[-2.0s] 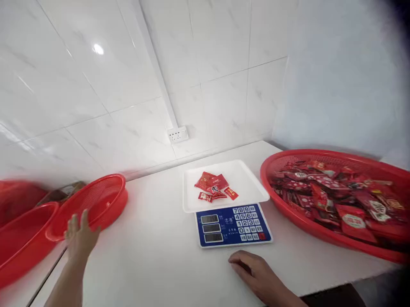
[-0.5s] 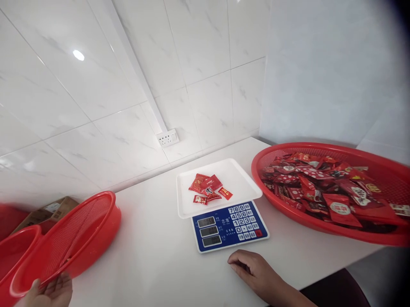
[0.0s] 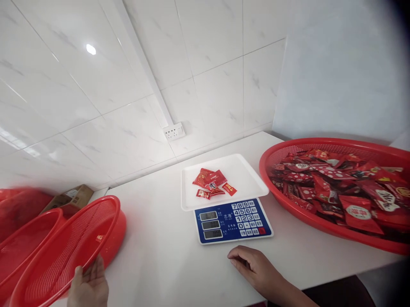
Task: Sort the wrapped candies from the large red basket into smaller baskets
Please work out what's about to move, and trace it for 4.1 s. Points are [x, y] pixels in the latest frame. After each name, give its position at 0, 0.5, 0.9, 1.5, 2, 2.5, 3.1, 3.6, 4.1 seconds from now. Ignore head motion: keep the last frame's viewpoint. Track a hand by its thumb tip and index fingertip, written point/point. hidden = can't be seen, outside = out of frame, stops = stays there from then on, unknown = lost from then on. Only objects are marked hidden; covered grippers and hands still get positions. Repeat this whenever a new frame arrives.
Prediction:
left hand: [77, 268]/[79, 265] [175, 220]/[170, 210] [172, 216]/[174, 210] [169, 214]/[177, 213] [170, 215]/[178, 215] [172, 215]/[180, 216] [175, 216]/[182, 218] [119, 232]/[127, 228] [100, 244]/[111, 235]
right hand: [232, 258]/[229, 264] [233, 257]/[229, 263] [231, 218]/[226, 214] [228, 168]/[223, 164] [224, 172]/[222, 168] [214, 196]/[209, 187] [214, 275]/[213, 277] [215, 271]/[213, 275] [215, 269]/[212, 273]

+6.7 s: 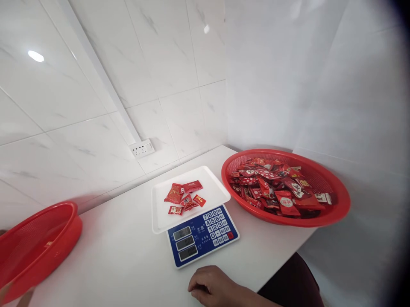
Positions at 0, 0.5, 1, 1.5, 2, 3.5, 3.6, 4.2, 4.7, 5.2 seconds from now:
red plastic colander basket: hidden [18, 253] outside stops
red plastic colander basket: outside outside outside [85, 295] [63, 306] outside stops
flat dark red packet: [193, 186] [193, 186] [193, 186] [193, 186] [193, 186] [193, 186] [193, 186] [193, 186] [193, 188] [97, 305]
small orange-red candy: [199, 200] [199, 200] [199, 200] [199, 200] [199, 200] [199, 200] [199, 200] [200, 192] [182, 215] [158, 242]
small red, white and gold candy: [175, 210] [175, 210] [175, 210] [175, 210] [175, 210] [112, 246] outside stops
right hand: [194, 295]/[186, 295] [195, 293]/[189, 299] [194, 295]/[191, 304] [194, 294]/[190, 302] [192, 229]/[187, 225] [127, 239]/[121, 215] [150, 221]/[144, 208] [200, 194]/[191, 187] [191, 191]/[192, 189] [114, 239]/[110, 226]

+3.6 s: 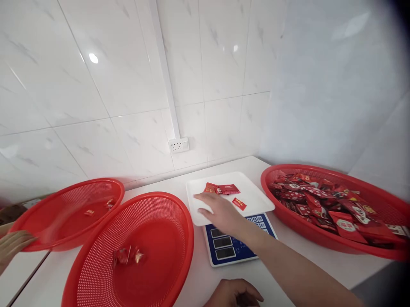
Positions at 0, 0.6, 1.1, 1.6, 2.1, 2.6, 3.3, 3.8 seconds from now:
red packet with gold print: [209, 188] [209, 188] [209, 188] [209, 188] [209, 188] [207, 194] [198, 199] [201, 196]
flat dark red packet: [229, 189] [229, 189] [227, 190] [137, 275] stops
small orange-red candy: [239, 204] [238, 195] [218, 213] [194, 234] [166, 259] stops
small red candy with white label: hidden [219, 191] [219, 191] [219, 191] [222, 192] [131, 262] stops
left hand: outside/[264, 301] outside/[267, 304] outside/[267, 303] outside/[266, 303] outside outside/[265, 301] outside/[261, 296] outside/[266, 303]
right hand: [199, 209]/[191, 196] [240, 196]/[228, 188] [228, 192]/[227, 191] [169, 216]/[161, 205] [224, 193]/[218, 188] [204, 200]/[203, 186] [196, 206]/[193, 200] [206, 201]/[206, 197]

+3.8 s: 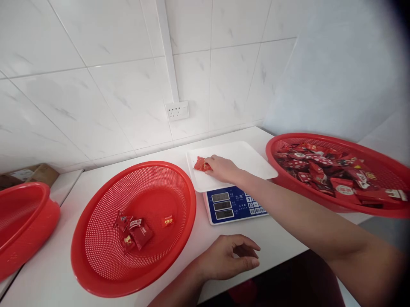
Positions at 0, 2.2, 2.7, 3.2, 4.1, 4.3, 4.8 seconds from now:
red packet with gold print: [202, 165] [123, 183] stops
handful of red wrapped candies: hidden hidden hidden [363, 128] [222, 164] stops
left hand: [263, 266]/[261, 251] [197, 163]/[199, 168] [160, 166]/[168, 174] [152, 165]/[160, 174] [143, 175]/[156, 180] [148, 174]/[160, 179] [152, 172]/[163, 177]

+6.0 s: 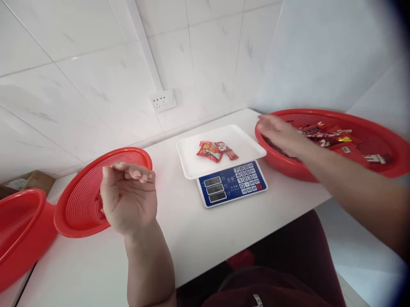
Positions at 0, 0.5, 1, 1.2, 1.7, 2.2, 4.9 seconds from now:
red packet with white dots: hidden hidden [352, 118] [336, 123] [283, 137] [291, 126] [222, 147]
left hand: [103, 163]/[122, 170] [88, 174]/[107, 172] [109, 162]/[118, 166] [112, 162]/[120, 167] [111, 165]/[120, 169] [117, 162]/[128, 167] unknown

